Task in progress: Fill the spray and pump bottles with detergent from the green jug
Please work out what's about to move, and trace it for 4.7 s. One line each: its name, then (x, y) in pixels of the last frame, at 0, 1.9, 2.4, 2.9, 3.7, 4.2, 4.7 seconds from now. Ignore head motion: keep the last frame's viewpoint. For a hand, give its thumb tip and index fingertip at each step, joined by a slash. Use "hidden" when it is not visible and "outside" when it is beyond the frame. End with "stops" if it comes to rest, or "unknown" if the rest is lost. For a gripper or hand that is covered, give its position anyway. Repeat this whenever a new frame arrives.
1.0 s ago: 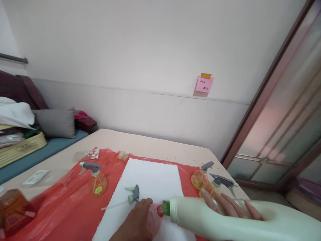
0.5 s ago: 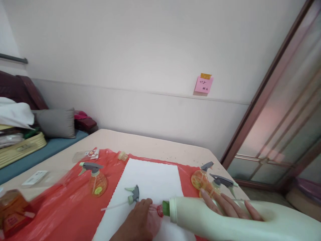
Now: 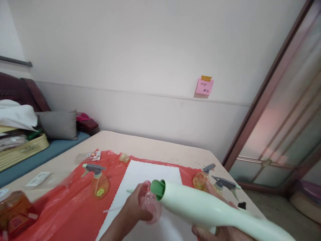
pale green detergent jug: (218, 213) (185, 187) stops
pink translucent spray bottle: (151, 205) hidden hidden (162, 212) (157, 216) (156, 216) (156, 213)
grey and green trigger spray head: (130, 191) (139, 177) (121, 170) (148, 177) (147, 178) (143, 176) (142, 175)
left hand: (149, 217)/(150, 190) (137, 184)/(137, 184) (123, 172)/(123, 172) (148, 185)/(148, 179) (147, 188)/(146, 180) (142, 185)/(142, 179) (142, 184)/(141, 178)

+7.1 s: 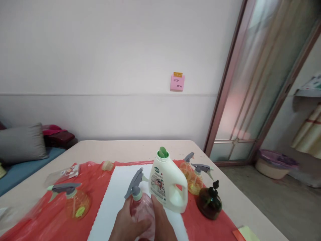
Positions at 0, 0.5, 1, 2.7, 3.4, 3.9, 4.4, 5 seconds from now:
pink translucent spray bottle: (143, 216) (157, 228) (166, 232) (221, 233) (232, 238) (227, 228) stops
grey and green trigger spray head: (135, 184) (152, 200) (170, 207) (229, 196) (245, 212) (243, 214) stops
yellow textured spray bottle: (78, 204) (78, 204) (78, 204) (78, 204) (79, 205) (145, 218) (137, 228) (130, 225)
grey and green trigger spray head: (65, 189) (65, 189) (65, 189) (65, 189) (65, 190) (115, 186) (107, 196) (101, 195)
left hand: (147, 215)/(139, 193) (161, 232)/(158, 209) unknown
right hand: (145, 236)/(151, 196) (153, 224)/(156, 207) (161, 228)/(162, 205) (221, 200)/(222, 202) (251, 223)/(243, 222) (168, 201)/(151, 208) (150, 214)/(143, 218) (146, 222)/(140, 213)

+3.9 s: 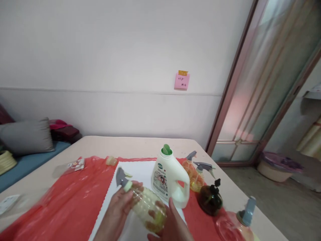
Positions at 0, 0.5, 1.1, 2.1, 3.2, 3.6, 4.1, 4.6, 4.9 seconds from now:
pale green detergent jug: (170, 177) (170, 177) (170, 177) (170, 177) (168, 177) (170, 178) (185, 184) (195, 184) (198, 185)
yellow textured spray bottle: (149, 209) (142, 217) (136, 214) (145, 200) (136, 203) (130, 200) (125, 200) (130, 204) (132, 206)
grey and green trigger spray head: (122, 179) (115, 187) (108, 186) (109, 193) (114, 200) stops
left hand: (132, 188)/(136, 182) (129, 185)/(131, 194) (121, 181)/(123, 189) (113, 194)/(109, 196) (139, 206)/(133, 189) (134, 209)/(131, 188) (128, 214)/(129, 191) (131, 220)/(134, 197) (132, 223)/(136, 198)
right hand: (171, 195)/(154, 201) (154, 206)/(147, 210) (150, 213)/(144, 205) (152, 210)/(151, 202) (170, 174)/(172, 172) (161, 186)/(171, 164) (167, 195)/(169, 170) (180, 191)/(169, 173) (181, 191)/(171, 174)

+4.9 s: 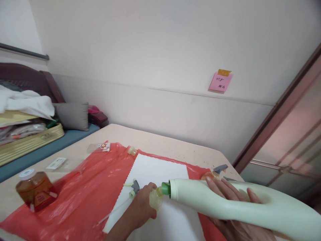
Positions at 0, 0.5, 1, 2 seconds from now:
right hand: (214, 205)/(206, 182) (217, 209)/(201, 186) (217, 211)/(200, 190) (223, 212)/(199, 191)

